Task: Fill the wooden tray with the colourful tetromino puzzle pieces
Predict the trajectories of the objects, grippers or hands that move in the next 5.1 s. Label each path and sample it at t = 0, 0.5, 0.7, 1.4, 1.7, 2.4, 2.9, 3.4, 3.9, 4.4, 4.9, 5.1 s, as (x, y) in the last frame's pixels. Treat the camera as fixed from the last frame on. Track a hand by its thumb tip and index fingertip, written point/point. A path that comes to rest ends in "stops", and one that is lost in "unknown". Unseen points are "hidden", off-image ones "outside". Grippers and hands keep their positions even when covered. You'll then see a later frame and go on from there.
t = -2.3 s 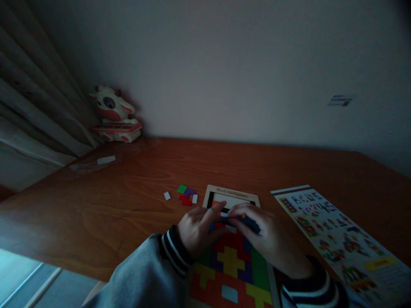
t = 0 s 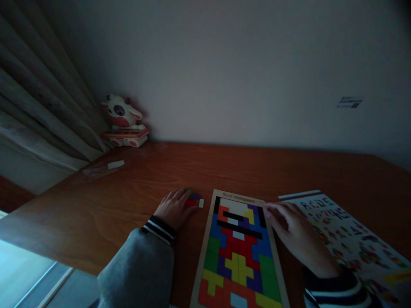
green square puzzle piece: (189, 193) (189, 193) (194, 197) (191, 201) (192, 201) (228, 228) (256, 210) (264, 210) (265, 204) (248, 180) (234, 195) (229, 201)
left hand: (195, 207)/(192, 192) (196, 205)/(199, 198) (196, 204)/(197, 200) (191, 203)/(194, 197) (191, 203)/(193, 198) (228, 236)/(231, 223) (223, 223)/(225, 215) (220, 221)/(220, 214) (219, 220)/(220, 214) (211, 212)/(214, 208) (191, 204)/(195, 198) (192, 204)/(195, 200)
right hand: (268, 211)/(265, 209) (268, 213)/(265, 209) (268, 214)/(265, 210) (268, 213)/(265, 210) (268, 214)/(265, 210) (243, 234)/(236, 224) (262, 215)/(261, 213) (268, 212)/(267, 214) (270, 208)/(270, 208) (251, 185)/(251, 183) (245, 200)/(239, 198) (237, 203)/(230, 202)

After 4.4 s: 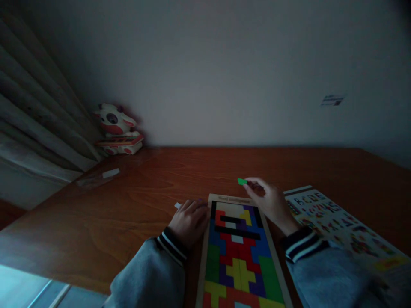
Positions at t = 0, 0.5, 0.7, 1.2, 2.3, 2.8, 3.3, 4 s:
green square puzzle piece: (242, 181) (230, 196) (225, 202) (218, 206) stops
red puzzle piece: (189, 214) (189, 214) (189, 214) (189, 214) (190, 212) (234, 207) (237, 194) (235, 205)
left hand: (208, 215)/(212, 211) (189, 208)/(192, 202) (189, 208)/(192, 204) (190, 212)/(195, 204) (188, 217)/(193, 209) (232, 212)/(237, 207) (236, 200)/(232, 196) (230, 209)/(233, 209)
right hand: (246, 185)/(245, 183) (240, 201)/(235, 199) (233, 204)/(227, 204) (232, 210)/(221, 207) (254, 192)/(247, 184) (253, 192)/(245, 185) (240, 197)/(231, 195) (234, 204)/(232, 205)

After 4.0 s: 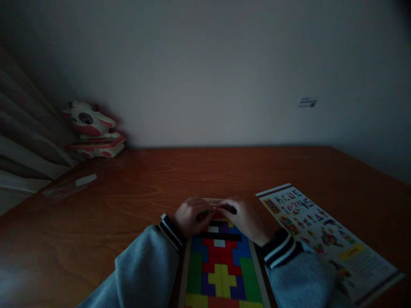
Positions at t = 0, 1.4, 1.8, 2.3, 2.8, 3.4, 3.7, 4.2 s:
purple puzzle piece: hidden (182, 207) (183, 203) (212, 213) stops
small white square piece: (160, 218) (160, 218) (160, 218) (160, 218) (161, 218) (162, 218) (160, 217) (170, 197)
small white square piece: (184, 215) (184, 215) (184, 215) (184, 215) (184, 215) (184, 215) (183, 215) (184, 203)
left hand: (213, 214)/(216, 214) (177, 211)/(186, 205) (182, 205)/(185, 200) (209, 224)/(215, 218) (194, 225)/(198, 205) (167, 220)/(170, 210) (164, 215)/(168, 209) (168, 193)/(172, 190)
right hand: (217, 208)/(216, 209) (227, 199)/(225, 199) (227, 199)/(225, 198) (227, 200)/(224, 199) (226, 201)/(224, 201) (209, 210)/(206, 207) (182, 219)/(185, 210) (184, 204)/(185, 207)

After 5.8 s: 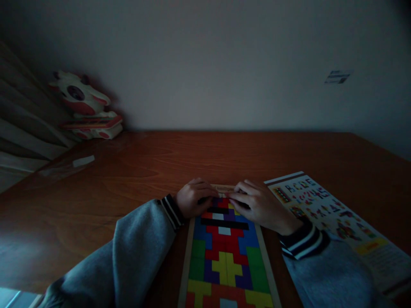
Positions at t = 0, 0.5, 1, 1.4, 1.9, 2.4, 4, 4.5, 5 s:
wooden puzzle tray: (227, 251) (227, 251) (227, 251) (227, 251) (227, 251) (227, 251) (227, 251) (225, 248) (227, 242)
left hand: (212, 197)/(221, 198) (215, 202)/(222, 196) (214, 197)/(221, 194) (196, 174)/(200, 172) (187, 172)/(173, 182) (176, 207)/(156, 224) (163, 263)/(169, 238) (199, 281)/(192, 240) outside/(199, 248)
right hand: (233, 200)/(228, 198) (232, 201)/(228, 198) (234, 193)/(228, 190) (244, 178)/(246, 182) (255, 173)/(267, 188) (258, 222)/(270, 246) (276, 286)/(263, 263) (264, 275)/(263, 248) (272, 267)/(263, 244)

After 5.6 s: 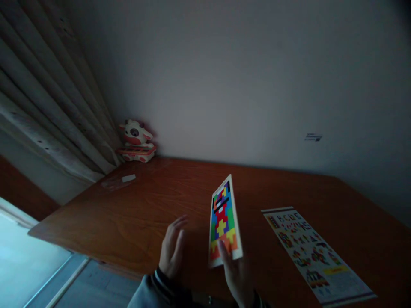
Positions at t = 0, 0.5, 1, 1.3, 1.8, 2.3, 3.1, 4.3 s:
wooden puzzle tray: (223, 219) (185, 219) (184, 220) (190, 210) (252, 224) (237, 229) (232, 241) (228, 228)
left hand: (182, 232)/(186, 221) (160, 225)/(161, 220) (166, 227)/(168, 221) (162, 228)/(168, 220) (241, 292)/(235, 242) (205, 237)/(210, 225) (196, 240)/(201, 237) (189, 259)/(187, 226)
right hand: (223, 249)/(224, 228) (170, 245)/(178, 226) (187, 233)/(200, 218) (195, 231)/(211, 213) (264, 257)/(276, 233) (228, 249)/(228, 226) (200, 273)/(204, 247) (238, 271)/(236, 248)

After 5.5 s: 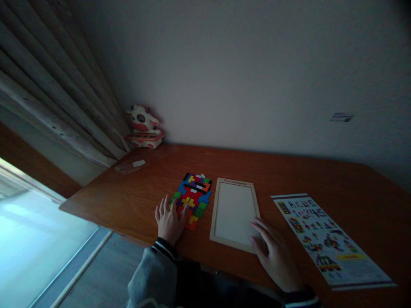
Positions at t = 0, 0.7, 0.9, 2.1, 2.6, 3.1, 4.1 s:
orange puzzle piece: (191, 226) (191, 227) (190, 226) (237, 235) (243, 234) (241, 234) (246, 229)
orange puzzle piece: hidden hidden hidden (191, 226) (189, 226) (191, 226) (218, 221)
left hand: (186, 207)/(178, 199) (189, 219)/(190, 212) (192, 222)/(193, 211) (228, 237)/(235, 226) (194, 229)/(193, 216) (193, 229)/(194, 222) (219, 229)/(221, 229)
right hand: (252, 238)/(251, 224) (253, 239)/(250, 227) (253, 239)/(250, 227) (238, 238)/(236, 235) (249, 239)/(247, 238) (247, 239)/(246, 238) (251, 235)/(248, 230)

